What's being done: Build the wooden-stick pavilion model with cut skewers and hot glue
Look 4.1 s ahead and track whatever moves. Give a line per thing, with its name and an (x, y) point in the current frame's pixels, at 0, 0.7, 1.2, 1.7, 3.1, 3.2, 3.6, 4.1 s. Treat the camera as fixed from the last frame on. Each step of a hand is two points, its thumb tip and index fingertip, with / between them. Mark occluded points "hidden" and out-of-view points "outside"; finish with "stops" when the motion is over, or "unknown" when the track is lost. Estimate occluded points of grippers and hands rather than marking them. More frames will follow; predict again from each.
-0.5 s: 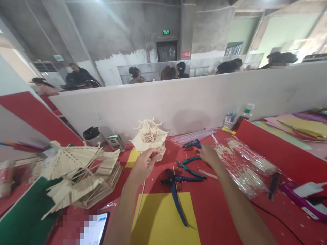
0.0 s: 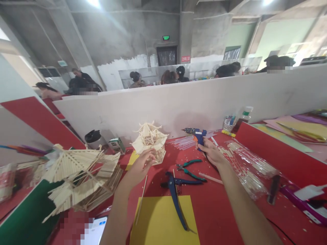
blue hot glue gun: (197, 133) (182, 141) (179, 143) (174, 140) (160, 143) stops
right hand: (197, 145)/(196, 141) (181, 147)/(184, 152) (175, 149)/(176, 155) (169, 145)/(170, 146) (158, 147)/(161, 147) (158, 147)/(161, 147) stops

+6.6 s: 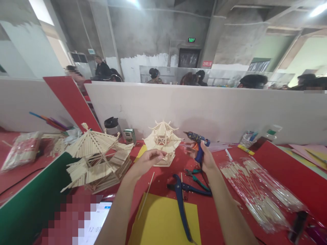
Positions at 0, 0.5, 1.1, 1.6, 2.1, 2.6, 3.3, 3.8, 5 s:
blue hot glue gun: (198, 140) (190, 145) (190, 151) (191, 152) (178, 150) (188, 149) (193, 150) stops
short cut skewer piece: (162, 151) (155, 151) (151, 150) (151, 145) (149, 144) (148, 141) (157, 136) (158, 138) (159, 139)
left hand: (164, 157)/(163, 160) (159, 157)/(158, 160) (153, 152)/(153, 153) (151, 147)/(151, 148) (149, 146)/(149, 146) (148, 144)/(148, 143) (156, 138)/(157, 137) (158, 139)/(160, 140) (157, 143)/(160, 139)
right hand: (201, 141)/(193, 148) (194, 145)/(181, 145) (194, 152)/(180, 156) (193, 155)/(185, 161) (178, 155)/(181, 161) (189, 153)/(188, 158) (193, 155)/(191, 156) stops

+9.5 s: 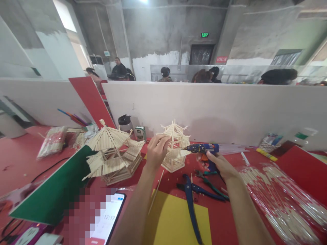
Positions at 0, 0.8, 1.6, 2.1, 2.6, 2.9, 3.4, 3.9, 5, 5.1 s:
right hand: (205, 152)/(200, 156) (204, 152)/(199, 157) (207, 147)/(200, 150) (203, 149)/(197, 149) (203, 149)/(197, 154) stops

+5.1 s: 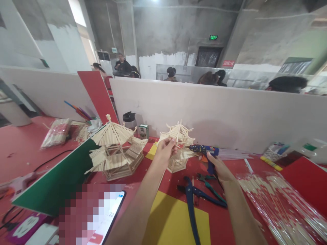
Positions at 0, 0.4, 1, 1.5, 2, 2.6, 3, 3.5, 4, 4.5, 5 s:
blue hot glue gun: (205, 150) (206, 150) (205, 150) (205, 150) (204, 150) (204, 150) (203, 151) (202, 151) (207, 147) (212, 143) (211, 143)
left hand: (179, 139)/(175, 144) (179, 139)/(176, 144) (178, 137)/(174, 140) (169, 139)/(171, 137) (171, 141)/(177, 136) (173, 141)/(178, 135) (172, 140)/(177, 134) (172, 140)/(177, 134) (163, 131)/(167, 126) (177, 141)/(177, 134) (183, 143)/(187, 138)
right hand: (206, 153)/(200, 156) (206, 154)/(200, 154) (205, 154)/(200, 154) (205, 154)/(200, 154) (205, 153)/(199, 153) (204, 154)/(199, 158) (203, 154)/(198, 158) (203, 154)/(198, 158) (208, 149)/(203, 152) (212, 142)/(206, 146) (210, 142)/(204, 141)

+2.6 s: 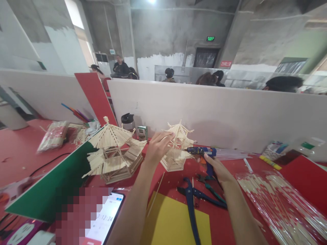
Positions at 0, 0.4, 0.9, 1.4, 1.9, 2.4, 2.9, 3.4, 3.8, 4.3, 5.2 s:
blue hot glue gun: (203, 151) (202, 151) (202, 152) (207, 148) (211, 143) stops
left hand: (172, 142)/(176, 136) (171, 141)/(176, 135) (171, 141)/(176, 135) (162, 133)/(166, 128) (176, 142)/(176, 135) (182, 144)/(186, 139) (183, 144)/(188, 139) (183, 143)/(185, 136) (183, 143)/(187, 138) (182, 144)/(186, 139) (165, 137)/(160, 140)
right hand: (203, 154)/(199, 159) (203, 154)/(198, 159) (202, 155)/(198, 159) (207, 150)/(202, 153) (211, 143)/(205, 146) (209, 143)/(203, 142) (208, 143)/(203, 143) (209, 144)/(205, 142) (209, 144)/(205, 141) (209, 144)/(205, 142) (211, 144)/(207, 146)

